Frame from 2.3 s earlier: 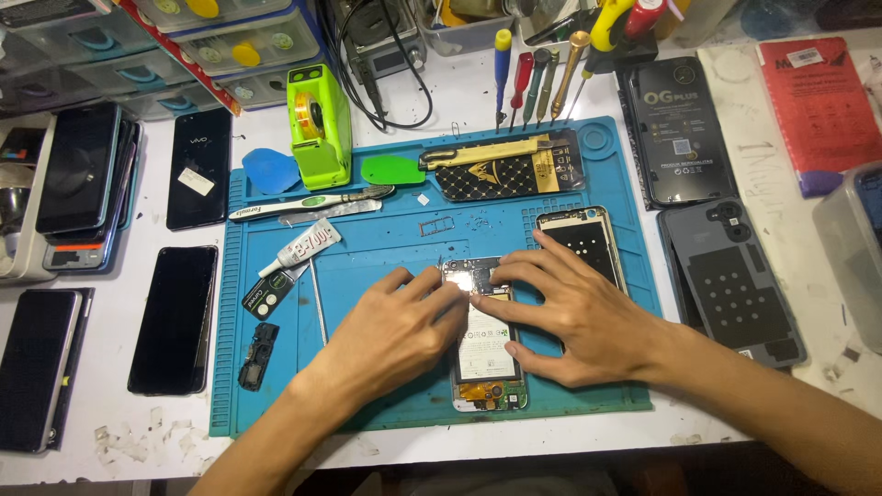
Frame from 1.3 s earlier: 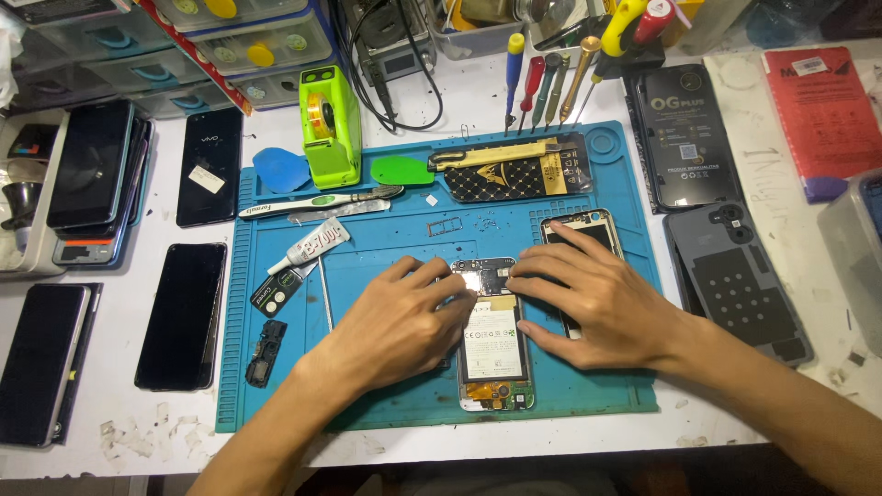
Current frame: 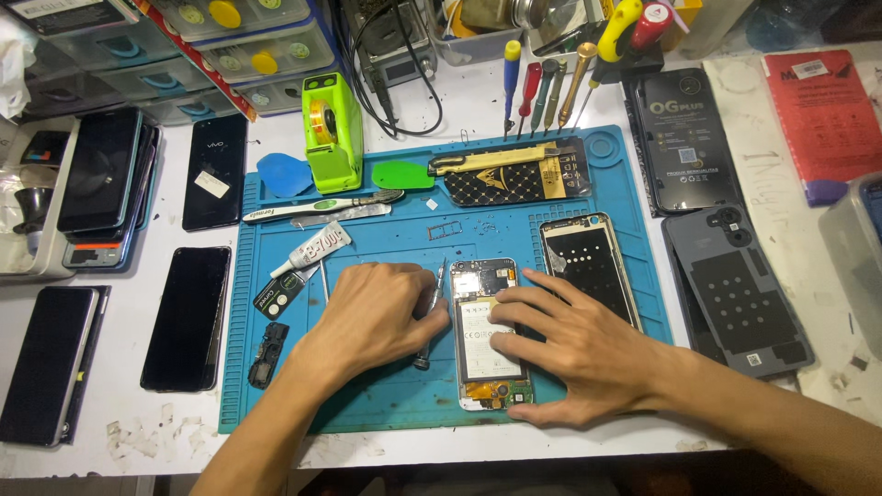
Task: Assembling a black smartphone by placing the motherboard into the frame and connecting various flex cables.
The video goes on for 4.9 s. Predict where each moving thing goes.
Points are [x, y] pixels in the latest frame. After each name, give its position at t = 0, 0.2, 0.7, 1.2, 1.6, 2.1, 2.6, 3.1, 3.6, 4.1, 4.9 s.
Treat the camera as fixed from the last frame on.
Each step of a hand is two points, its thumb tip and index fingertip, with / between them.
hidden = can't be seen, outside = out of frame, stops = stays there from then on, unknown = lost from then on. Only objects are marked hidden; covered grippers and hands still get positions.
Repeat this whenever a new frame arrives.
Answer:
black plastic speaker module: [269, 354] [269, 354] [269, 354] [269, 354] [257, 359] [315, 356] [494, 371] [503, 384] stops
left hand: [443, 302]/[409, 315] [408, 272]/[372, 303] [395, 362]/[375, 315] [305, 377]/[300, 366] [281, 385]/[248, 360] [299, 369]/[305, 359] [476, 361]/[491, 358] [482, 395]/[477, 384] [478, 402]/[477, 385] [487, 400]/[468, 382] [490, 400]/[473, 381]
right hand: [506, 417]/[497, 348] [510, 415]/[496, 343] [511, 404]/[498, 336] [511, 415]/[492, 343] [511, 418]/[491, 340] [501, 392]/[494, 334] [512, 382]/[513, 354] [513, 406]/[524, 381] [521, 406]/[513, 384] [510, 399]/[517, 377] [512, 398]/[514, 375]

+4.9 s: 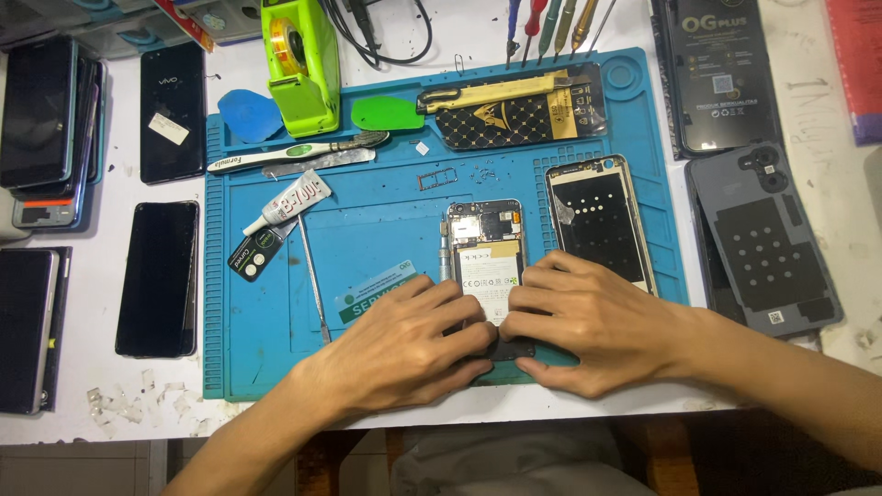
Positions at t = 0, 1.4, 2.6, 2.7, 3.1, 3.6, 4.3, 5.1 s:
black plastic speaker module: [507, 347] hidden [495, 402] [495, 399] [502, 397] [505, 396] stops
left hand: [490, 362]/[472, 343] [487, 337]/[468, 335] [458, 401]/[462, 397] [462, 404]/[461, 395] [468, 400]/[468, 391] [475, 401]/[466, 392] stops
right hand: [514, 360]/[516, 336] [520, 347]/[519, 328] [525, 337]/[507, 320] [531, 361]/[511, 326] [519, 368]/[528, 340] [519, 359]/[523, 340] [523, 358]/[535, 350] [522, 340]/[523, 335]

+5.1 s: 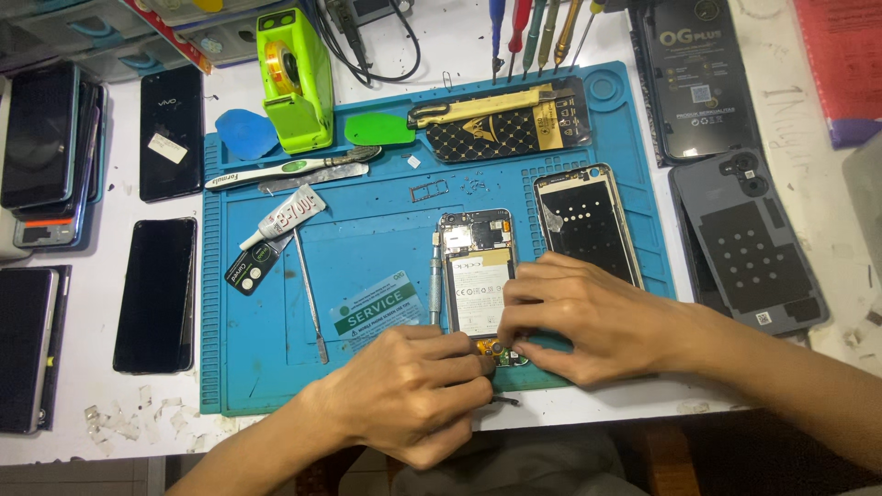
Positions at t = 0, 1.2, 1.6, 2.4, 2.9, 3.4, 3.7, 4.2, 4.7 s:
black plastic speaker module: [502, 401] [505, 357] [507, 356] [496, 352] [489, 352] [485, 353] [478, 353] [490, 350] [497, 348]
left hand: [470, 409]/[461, 401] [476, 350]/[473, 362] [491, 361]/[476, 348] [474, 364]/[475, 347] [469, 368]/[452, 361] [459, 367]/[455, 357] [457, 363]/[447, 356] [474, 383]/[486, 360] [483, 383]/[478, 368]
right hand: [513, 347]/[514, 342] [522, 340]/[512, 340] [527, 371]/[519, 344] [517, 364]/[531, 343] [517, 371]/[517, 353] [516, 374]/[519, 353] [517, 374]/[518, 354] [517, 361]/[525, 353] [513, 357]/[527, 350]

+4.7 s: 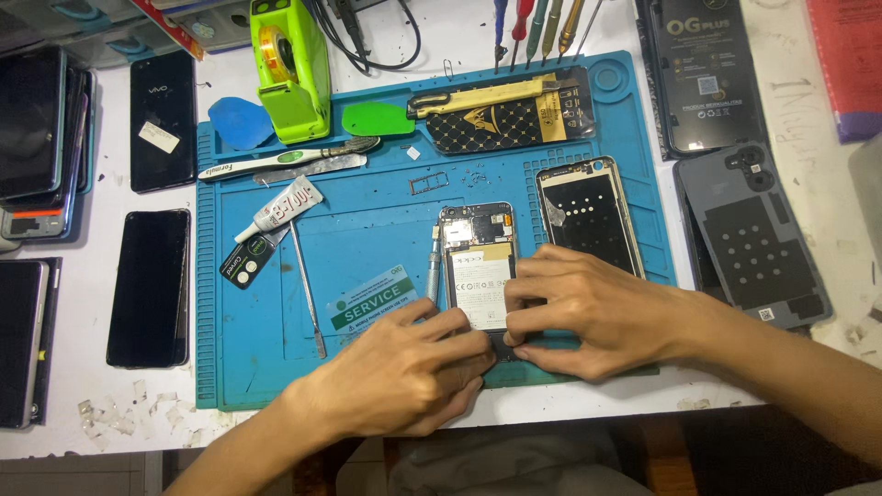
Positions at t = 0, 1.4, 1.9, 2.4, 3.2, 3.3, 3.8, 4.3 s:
silver precision screwdriver: [434, 270] [434, 270] [434, 270] [424, 271] [472, 318] [471, 313] [461, 307] [457, 309]
left hand: [483, 379]/[478, 364] [454, 390]/[454, 370] [455, 304]/[428, 311] [429, 278]/[407, 290] [467, 322]/[460, 312] [463, 316]/[458, 305] [446, 312]/[434, 300] [445, 312]/[433, 302]
right hand: [514, 354]/[527, 347] [518, 352]/[539, 347] [515, 354]/[527, 351] [518, 362]/[484, 357] [518, 292]/[502, 277] [523, 291]/[511, 274] [524, 284]/[522, 270] [525, 285]/[523, 271]

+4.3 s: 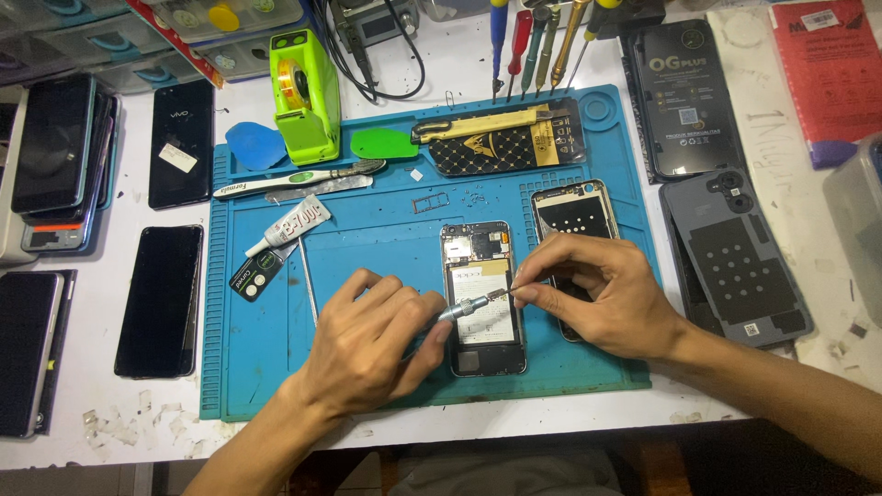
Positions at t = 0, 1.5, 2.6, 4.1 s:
silver precision screwdriver: [458, 311] [471, 362] hidden hidden
left hand: [447, 320]/[435, 311] [467, 358]/[435, 361] [499, 344]/[505, 320] [479, 353]/[491, 354]
right hand: [521, 296]/[519, 283] [507, 372]/[488, 346] [518, 363]/[489, 318] [517, 360]/[480, 322]

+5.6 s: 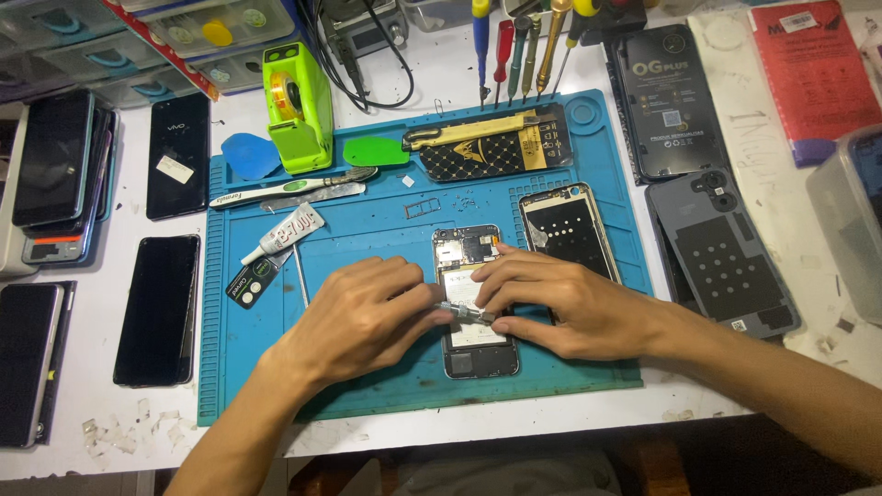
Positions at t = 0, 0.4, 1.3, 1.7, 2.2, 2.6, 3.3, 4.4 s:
silver precision screwdriver: [462, 313] [459, 312] [463, 311] [454, 291] [452, 289] [451, 290] [463, 306] hidden
left hand: [449, 311]/[430, 309] [445, 309]/[424, 318] [459, 313]/[438, 311] [445, 290]/[440, 285] [438, 294]/[429, 288] [435, 296]/[424, 296] [455, 300]/[441, 310] [410, 356]/[411, 362]
right hand: [492, 327]/[490, 324] [491, 317]/[479, 315] [498, 314]/[483, 315] [505, 283]/[491, 280] [505, 283]/[496, 279] [503, 286]/[499, 283] [499, 298]/[493, 296] [494, 379]/[482, 353]

